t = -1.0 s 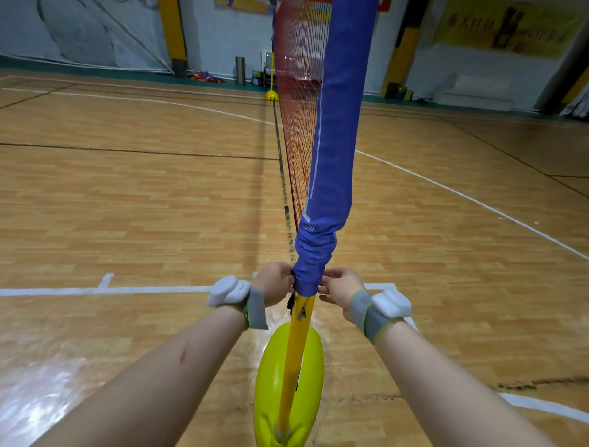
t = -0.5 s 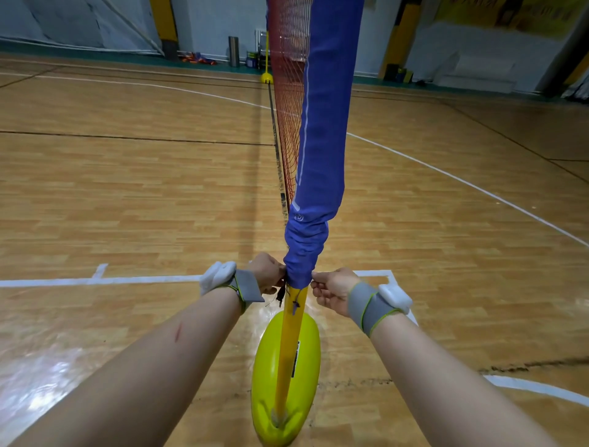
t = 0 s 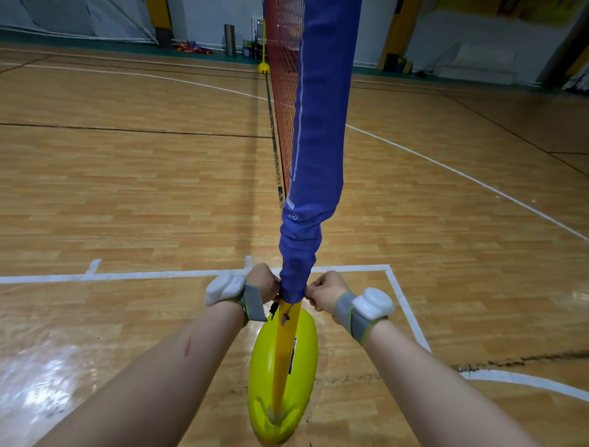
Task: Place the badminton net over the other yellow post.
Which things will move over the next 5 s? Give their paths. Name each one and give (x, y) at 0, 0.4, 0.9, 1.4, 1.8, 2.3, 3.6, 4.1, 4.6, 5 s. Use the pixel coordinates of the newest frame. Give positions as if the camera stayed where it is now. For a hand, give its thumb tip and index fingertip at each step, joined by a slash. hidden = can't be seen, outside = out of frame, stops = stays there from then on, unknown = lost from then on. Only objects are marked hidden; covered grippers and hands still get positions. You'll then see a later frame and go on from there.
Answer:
red badminton net with blue sleeve: (316, 134) (314, 147) (316, 146) (321, 145) (322, 105) (319, 63) outside (320, 3) (314, 47) (303, 54)
left hand: (271, 286)/(275, 292) (271, 297)/(271, 302) (282, 307)/(282, 302) (274, 311)/(283, 301) (275, 263)/(285, 228) (316, 163)/(314, 112) outside outside outside (313, 116)/(308, 85)
right hand: (309, 293)/(312, 298) (304, 308)/(306, 310) (286, 314)/(292, 300) (286, 316)/(293, 298) (331, 248)/(322, 234) (355, 126)/(331, 115) unknown

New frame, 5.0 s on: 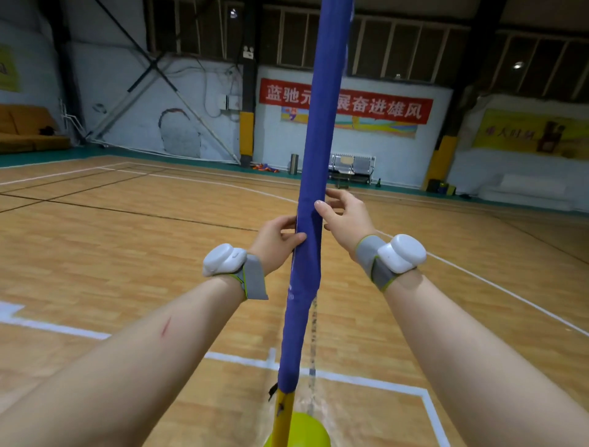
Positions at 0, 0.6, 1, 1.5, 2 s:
red badminton net with blue sleeve: (311, 198) (315, 230) (323, 246) (326, 256) (329, 256)
left hand: (302, 234)/(304, 218) (277, 330)/(283, 325) (278, 356)/(284, 367) (284, 360)/(281, 368) (281, 362)/(284, 370)
right hand: (316, 202)/(322, 191) (311, 333)/(307, 324) (306, 356)/(296, 362) (302, 367)/(297, 365) (298, 370)/(295, 369)

